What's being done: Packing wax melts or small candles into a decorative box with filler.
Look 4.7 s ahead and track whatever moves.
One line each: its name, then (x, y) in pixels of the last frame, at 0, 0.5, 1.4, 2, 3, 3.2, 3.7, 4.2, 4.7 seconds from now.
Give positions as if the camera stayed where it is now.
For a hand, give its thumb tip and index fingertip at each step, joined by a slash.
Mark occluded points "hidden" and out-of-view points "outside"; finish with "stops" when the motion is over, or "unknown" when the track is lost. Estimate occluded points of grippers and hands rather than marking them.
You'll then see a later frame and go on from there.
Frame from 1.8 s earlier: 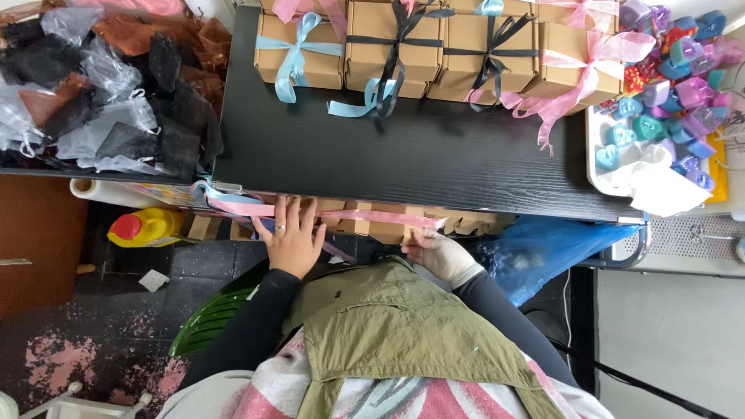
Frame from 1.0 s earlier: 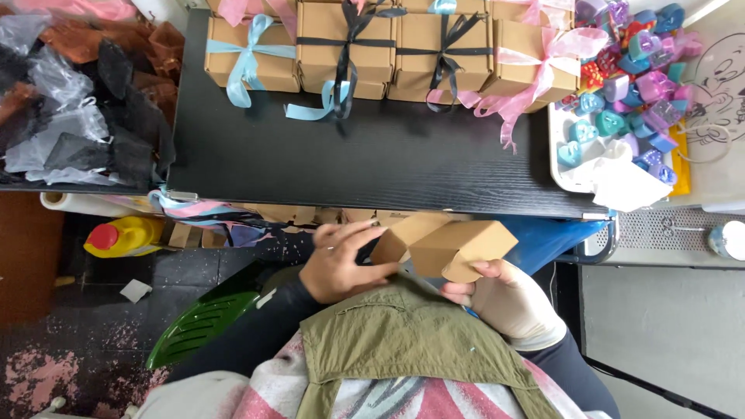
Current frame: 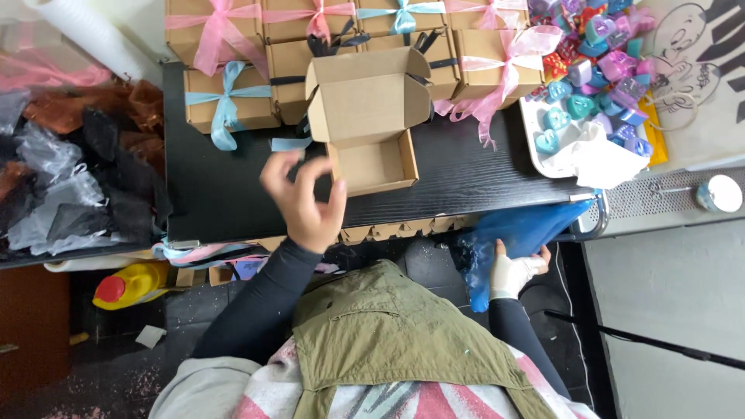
clump of black, blue and white shredded paper: hidden hidden (442, 252) (455, 244) (468, 246) (470, 248) (512, 246) (455, 256) (524, 250)
left hand: (346, 184)/(332, 168) (438, 278)/(443, 271) (422, 255)/(431, 230) (435, 267)/(429, 246) (429, 261)/(419, 262) (430, 263)/(422, 264) (432, 273)/(438, 240) (438, 261)/(431, 259) (432, 258)/(429, 254)
right hand: (499, 241)/(543, 244) (475, 226)/(461, 225) (440, 242)/(438, 233) (461, 241)/(456, 228) (482, 238)/(471, 235) (487, 235)/(481, 238) (525, 234)/(512, 235) (458, 263)/(450, 240) (522, 249)/(513, 245)

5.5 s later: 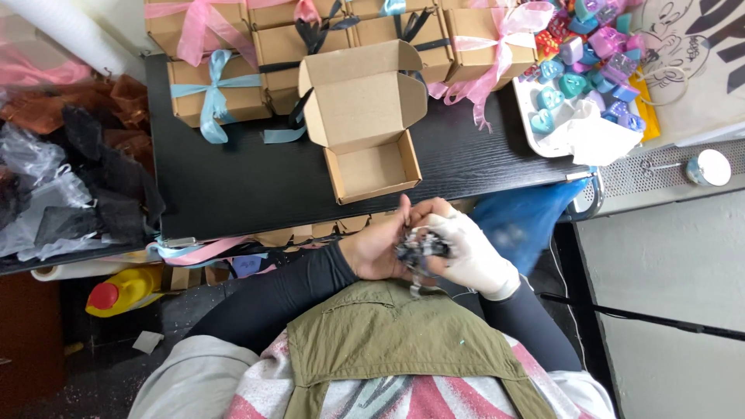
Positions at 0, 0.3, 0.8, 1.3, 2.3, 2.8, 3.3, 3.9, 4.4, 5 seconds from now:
open brown cardboard box: (364, 126) (364, 126) (364, 126) (364, 126) (364, 126) (337, 152) (342, 147) (347, 147) (349, 149) (343, 147)
clump of black, blue and white shredded paper: (421, 249) (392, 237) (359, 227) (352, 211) (336, 171) (343, 196) (349, 191) stops
left hand: (408, 203)/(442, 222) (373, 185)/(397, 197) (349, 199)/(379, 181) (367, 201)/(403, 186) (357, 187)/(348, 140) (324, 223)/(319, 202) (346, 237)/(326, 209) (350, 237)/(325, 204) (360, 231)/(337, 205) (357, 226)/(328, 198)
right hand: (428, 261)/(421, 235) (396, 245)/(387, 212) (367, 203)/(353, 186) (355, 214)/(355, 189) (382, 200)/(392, 168) (372, 230)/(376, 195) (371, 238)/(375, 186) (372, 256)/(370, 194) (371, 256)/(374, 204) (370, 243)/(379, 190)

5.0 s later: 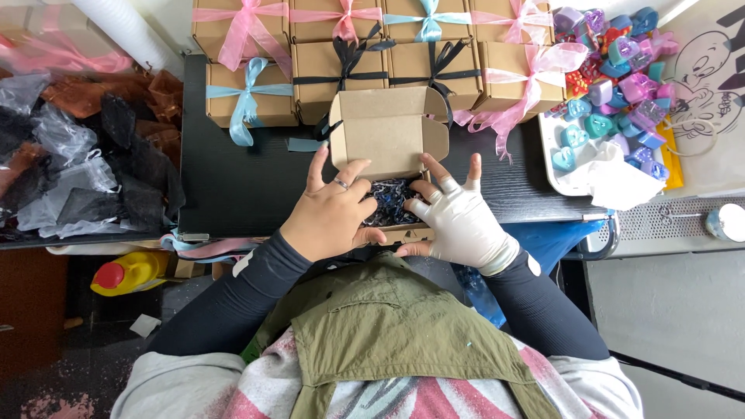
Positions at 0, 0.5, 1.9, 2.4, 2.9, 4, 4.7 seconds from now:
open brown cardboard box: (388, 161) (386, 162) (388, 153) (395, 149) (394, 139) stops
clump of black, blue and white shredded paper: (390, 203) (385, 204) (369, 201) (395, 180) stops
white tissue: (616, 177) (616, 177) (616, 177) (616, 177) (614, 184) (604, 123) (624, 150)
red and yellow flower wax melt: (576, 84) (576, 84) (576, 84) (576, 84) (576, 84) (582, 93) (601, 129)
left hand: (391, 238)/(365, 207) (373, 241)/(353, 221) (361, 235)/(360, 214) (370, 223)/(364, 213) (378, 210)/(363, 178) (374, 216)/(371, 193) (373, 220)/(372, 199)
right hand: (399, 256)/(414, 205) (394, 244)/(413, 191) (352, 253)/(359, 192) (422, 208)/(436, 194) (582, 184)/(617, 185) (572, 111)/(597, 104) (581, 157)/(618, 140)

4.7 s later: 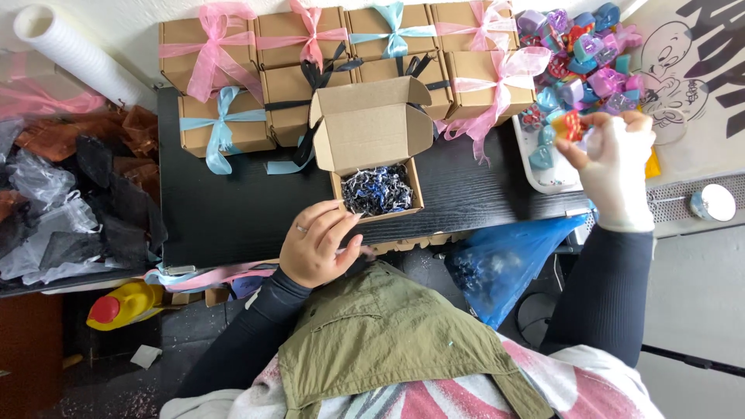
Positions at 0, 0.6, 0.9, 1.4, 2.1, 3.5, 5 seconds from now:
white tissue: (595, 142) (455, 233) (447, 255) (420, 261) (447, 268) (423, 269) (412, 292)
red and yellow flower wax melt: (568, 126) (409, 272) (407, 282) (398, 286) (404, 287) (390, 279) (372, 265)
left hand: (358, 234)/(354, 215) (397, 289)/(420, 239) (390, 298)/(420, 257) (379, 282)/(409, 256) (383, 292)/(411, 252) (407, 310)/(400, 249) (397, 304)/(378, 243)
right hand: (557, 151)/(590, 131) (414, 292)/(422, 263) (467, 321)/(468, 233) (440, 283)/(420, 252) (424, 284)/(435, 260) (416, 295)/(413, 258) (416, 305)/(396, 290)

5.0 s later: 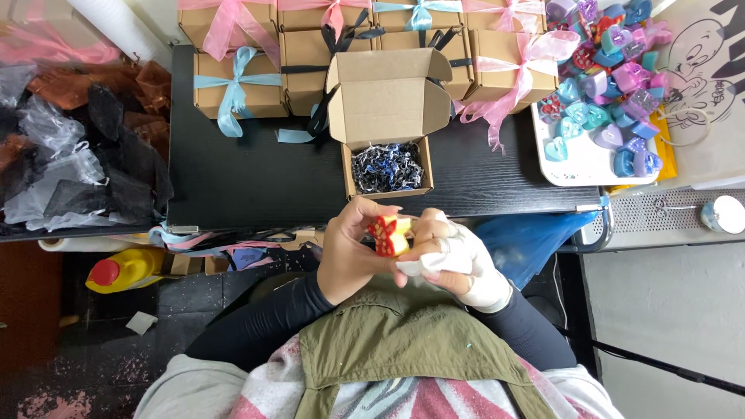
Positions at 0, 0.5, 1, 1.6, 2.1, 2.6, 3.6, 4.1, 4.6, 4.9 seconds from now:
white tissue: (433, 263) (435, 270) (441, 279) (443, 288) (444, 285) (447, 248) (472, 279) (450, 278) (454, 232) (451, 261)
red and yellow flower wax melt: (390, 235) (388, 242) (387, 252) (393, 254) (395, 254) (394, 244) (396, 249) (406, 250) (407, 211) (409, 227)
left hand: (409, 280)/(393, 217) (414, 289)/(392, 219) (404, 298)/(391, 229) (408, 297)/(396, 233) (411, 299)/(397, 232) (409, 306)/(394, 225) (410, 313)/(400, 230) (410, 292)/(426, 223) (415, 244)/(418, 191) (416, 251)/(411, 206)
right hand: (430, 281)/(410, 265) (414, 272)/(404, 248) (421, 296)/(412, 283) (423, 292)/(404, 278) (412, 295)/(405, 277) (430, 254)/(421, 232) (437, 299)/(437, 276) (460, 266)/(457, 250) (462, 231)/(462, 200) (431, 245)/(439, 247)

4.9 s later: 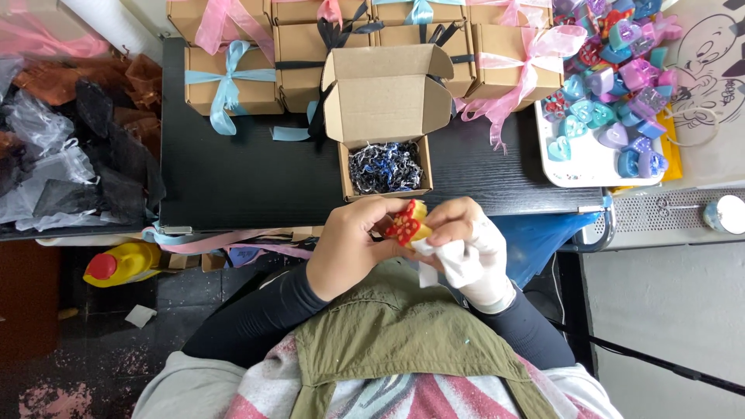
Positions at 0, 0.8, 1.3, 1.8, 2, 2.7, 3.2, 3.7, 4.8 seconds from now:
white tissue: (448, 258) (600, 177) (593, 161) (474, 236) (436, 242) (414, 224) (432, 231) (412, 269) (416, 275)
red and yellow flower wax melt: (406, 225) (302, 184) (311, 179) (301, 176) stops
light blue heart wax melt: (559, 148) (559, 148) (581, 147) (456, 225) (417, 233) (406, 254) (401, 252) (378, 222) (385, 255)
left hand: (413, 249)/(408, 203) (317, 204)/(302, 167) (315, 201)/(312, 158) (371, 223)/(374, 178) (409, 257)/(413, 202) (399, 256)/(402, 199) (404, 263)/(401, 196) (388, 233)/(384, 185) (382, 257)/(403, 227)
right hand: (428, 242)/(436, 245) (573, 173)/(607, 162) (562, 159)/(597, 152) (432, 237)/(472, 200) (396, 251)/(429, 209) (428, 235)/(413, 219) (424, 250)/(415, 226) (426, 252)/(419, 234) (413, 245)/(386, 243)

